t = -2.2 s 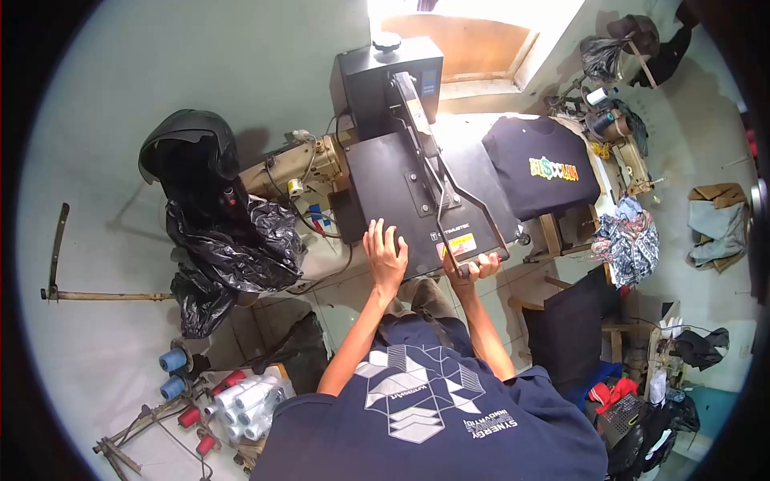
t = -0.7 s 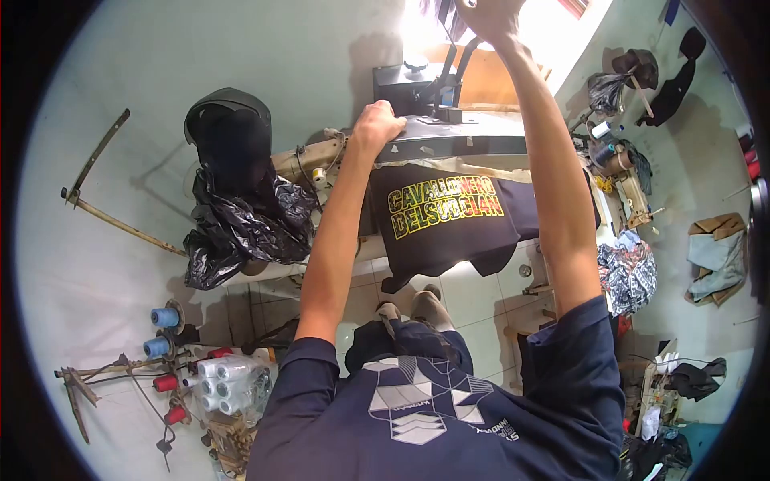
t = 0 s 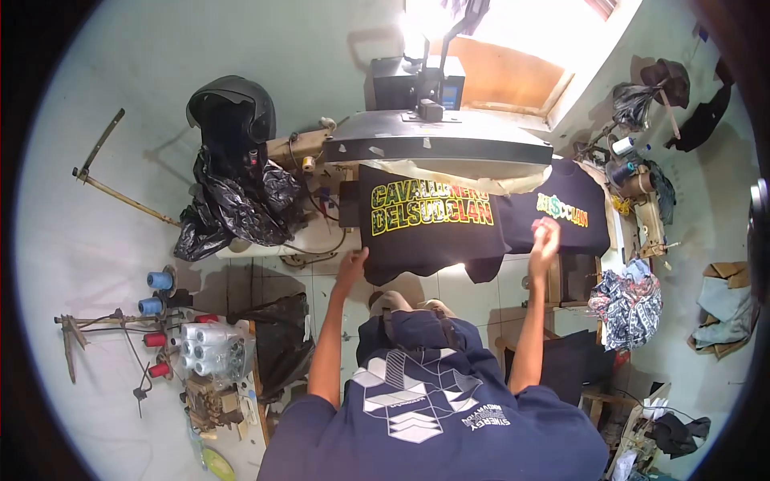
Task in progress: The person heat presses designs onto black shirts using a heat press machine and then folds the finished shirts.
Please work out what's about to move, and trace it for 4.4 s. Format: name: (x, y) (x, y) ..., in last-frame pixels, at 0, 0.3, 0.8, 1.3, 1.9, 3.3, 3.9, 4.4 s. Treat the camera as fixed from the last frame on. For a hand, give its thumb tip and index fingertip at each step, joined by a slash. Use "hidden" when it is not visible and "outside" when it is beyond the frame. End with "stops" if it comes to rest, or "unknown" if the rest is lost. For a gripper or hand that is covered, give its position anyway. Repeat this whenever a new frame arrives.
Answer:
black shirt with CAVALLONERO DELSUDCLAN print: (432, 221) (435, 227) (434, 236) (438, 234) (437, 237) (434, 226) (433, 231) (419, 247)
left hand: (366, 252)/(364, 257) (382, 278)/(379, 274) (358, 265)/(385, 269) (351, 268)/(354, 270) (352, 279)/(355, 279) (343, 246)/(346, 249) (358, 199)/(355, 202) (358, 179)/(356, 174)
right hand: (542, 227)/(542, 221) (502, 271)/(509, 264) (509, 245)/(497, 246) (528, 244)/(523, 246) (526, 251)/(519, 253) (523, 224)/(515, 223) (496, 196)/(503, 189) (498, 191)/(510, 190)

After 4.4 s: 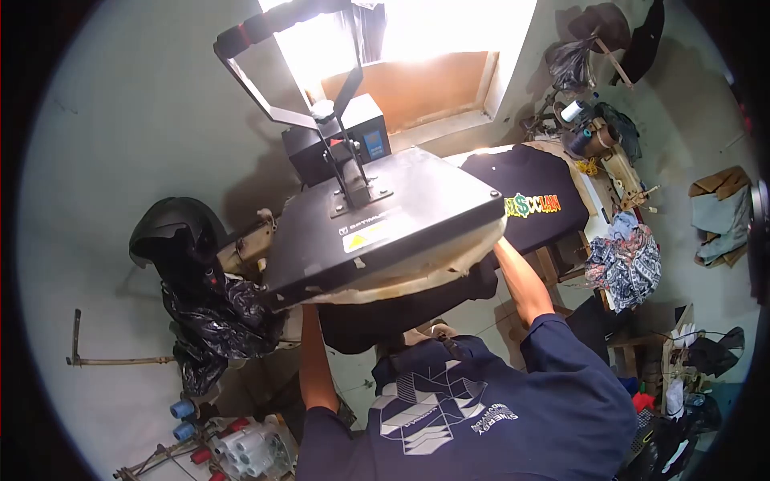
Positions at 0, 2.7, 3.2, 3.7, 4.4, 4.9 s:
black heat press lid with lever handle: (373, 219) (373, 236) (377, 264) (393, 258) stops
black shirt with CAVALLONERO DELSUDCLAN print: (399, 309) (400, 308) (367, 349) hidden hidden hidden
left hand: (316, 261)/(313, 255) (364, 327)/(360, 316) (321, 324)/(357, 321) (345, 317)/(362, 322) (344, 314)/(351, 327) (343, 318)/(348, 329)
right hand: (459, 217)/(470, 210) (323, 169)/(357, 148) (421, 369)/(437, 346) (412, 358)/(420, 346) (411, 351)/(418, 347) (410, 351)/(417, 348)

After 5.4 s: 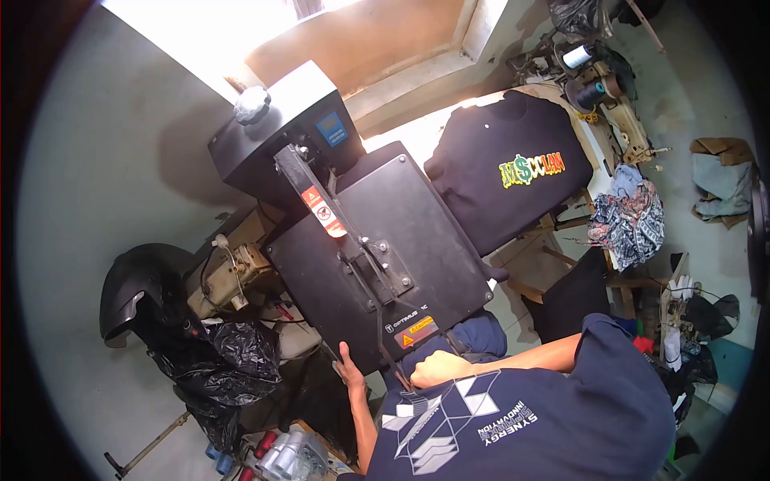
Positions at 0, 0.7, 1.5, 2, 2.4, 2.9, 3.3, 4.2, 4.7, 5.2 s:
black heat press lid with lever handle: (379, 261) (379, 262) (377, 263) (378, 263) (379, 266) (381, 270) (381, 273) (381, 276) (383, 282) (406, 298)
left hand: (340, 345)/(347, 342) (340, 344)/(348, 342) (340, 345)/(350, 343) (340, 344)/(351, 343) (340, 344)/(354, 347) (339, 345)/(356, 359) (341, 344)/(350, 350) (340, 344)/(357, 361) (341, 345)/(357, 361) (343, 344)/(357, 336)

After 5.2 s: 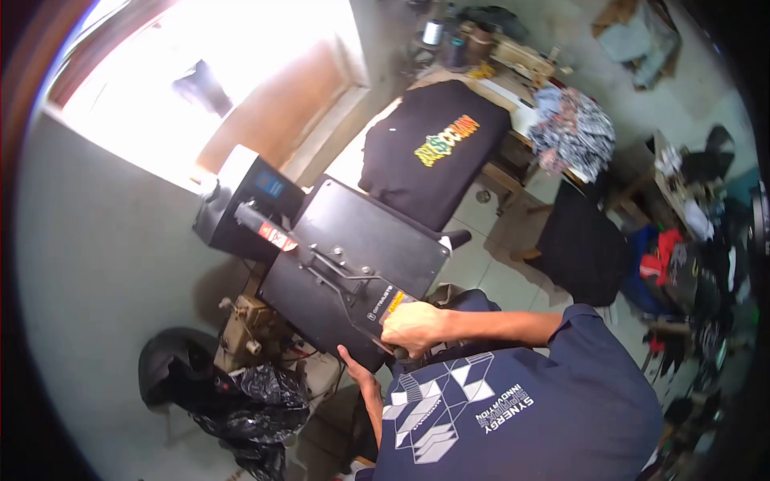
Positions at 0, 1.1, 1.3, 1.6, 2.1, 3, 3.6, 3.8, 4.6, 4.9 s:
black heat press lid with lever handle: (351, 271) (350, 295) (343, 296) (340, 299) (336, 296) (333, 298) (299, 272) (298, 268) (292, 252) (292, 252)
black shirt with CAVALLONERO DELSUDCLAN print: hidden (356, 445) (356, 445) (356, 445) (356, 445) (356, 445) (356, 445) (356, 445) (371, 295) (379, 301)
left hand: (339, 345)/(357, 341) (339, 348)/(353, 346) (339, 347)/(359, 350) (340, 346)/(364, 353) (340, 347)/(365, 358) (330, 355)/(321, 363) (241, 351)/(254, 350) unknown
right hand: (415, 347)/(408, 338) (414, 346)/(405, 338) (412, 344)/(408, 337) (412, 340)/(403, 334) (407, 342)/(405, 335) (393, 351)/(386, 346) (124, 226)/(123, 208) unknown

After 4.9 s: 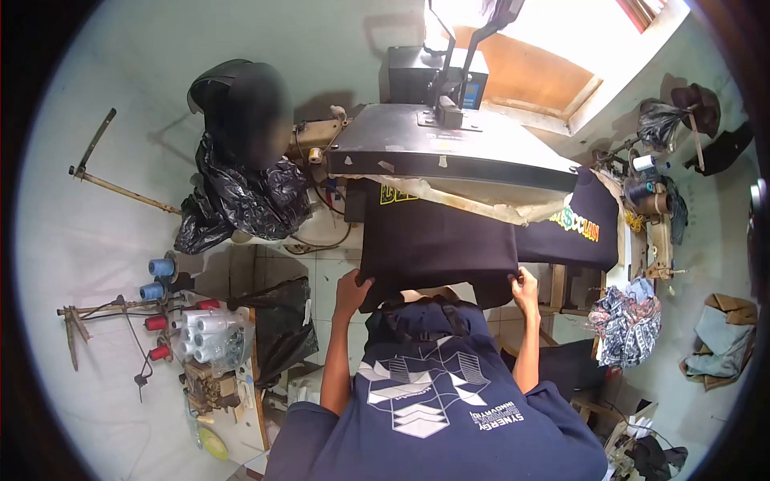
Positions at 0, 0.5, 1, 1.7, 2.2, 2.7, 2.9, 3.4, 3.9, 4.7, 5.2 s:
black heat press lid with lever handle: (451, 144) (451, 144) (451, 144) (451, 144) (457, 137) (460, 131) (456, 149) (425, 198) (434, 200) (437, 201) (435, 208)
black shirt with CAVALLONERO DELSUDCLAN print: (438, 240) (438, 249) (431, 238) (429, 232) (423, 233) (423, 233) (423, 233) (423, 233) hidden hidden hidden
left hand: (373, 280)/(363, 279) (376, 296)/(362, 289) (358, 245)/(370, 249) (392, 259)/(378, 241) (410, 270)/(393, 243) (403, 274)/(360, 247) (403, 275)/(359, 249) (391, 278)/(353, 249) (360, 242)/(347, 230) (371, 220)/(360, 225) (374, 218)/(362, 226)
right hand: (511, 275)/(515, 275) (509, 294)/(514, 288) (507, 267)/(504, 277) (603, 200)/(604, 189) outside outside outside (423, 289)/(453, 275) (423, 285)/(432, 278) (420, 284)/(431, 285) (423, 285)/(430, 286)

